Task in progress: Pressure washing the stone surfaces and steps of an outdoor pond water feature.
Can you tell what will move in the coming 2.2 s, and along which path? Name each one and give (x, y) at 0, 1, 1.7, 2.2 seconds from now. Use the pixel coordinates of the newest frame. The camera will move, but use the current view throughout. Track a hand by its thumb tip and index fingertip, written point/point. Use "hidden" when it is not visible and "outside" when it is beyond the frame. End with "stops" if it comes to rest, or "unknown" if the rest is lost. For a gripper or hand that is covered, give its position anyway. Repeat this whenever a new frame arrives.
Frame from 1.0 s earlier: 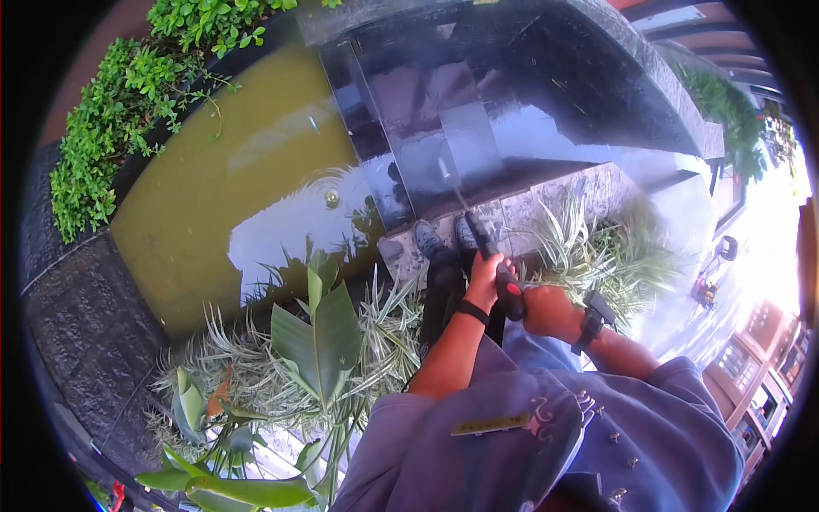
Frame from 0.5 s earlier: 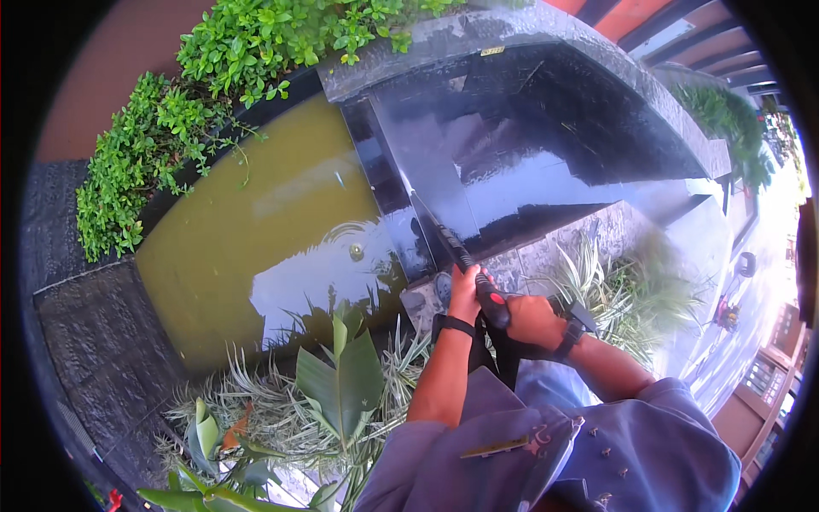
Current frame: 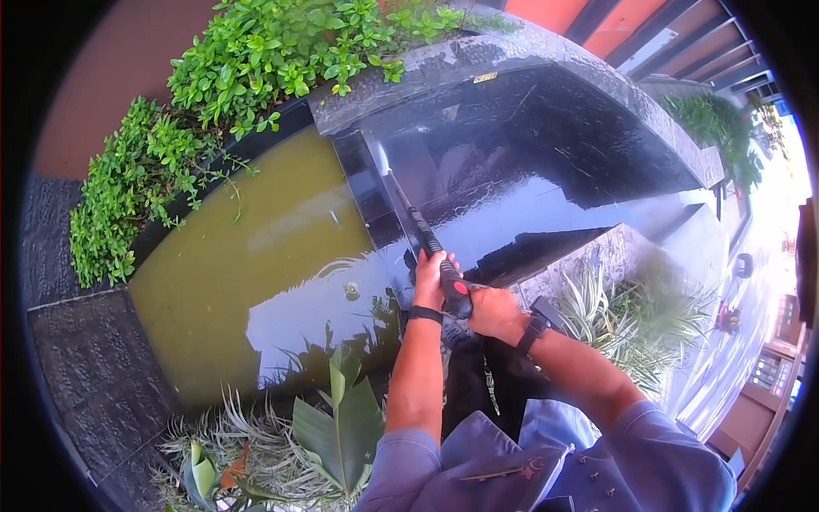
black pressure washer spray gun: (430, 242) (479, 285) (510, 284) (520, 301)
left hand: (446, 251)/(440, 249) (498, 299)/(491, 294) (527, 300)/(519, 290) (537, 319)/(530, 310)
right hand: (478, 310)/(481, 303) (526, 358)/(530, 351) (541, 359)/(548, 350) (550, 375)/(556, 369)

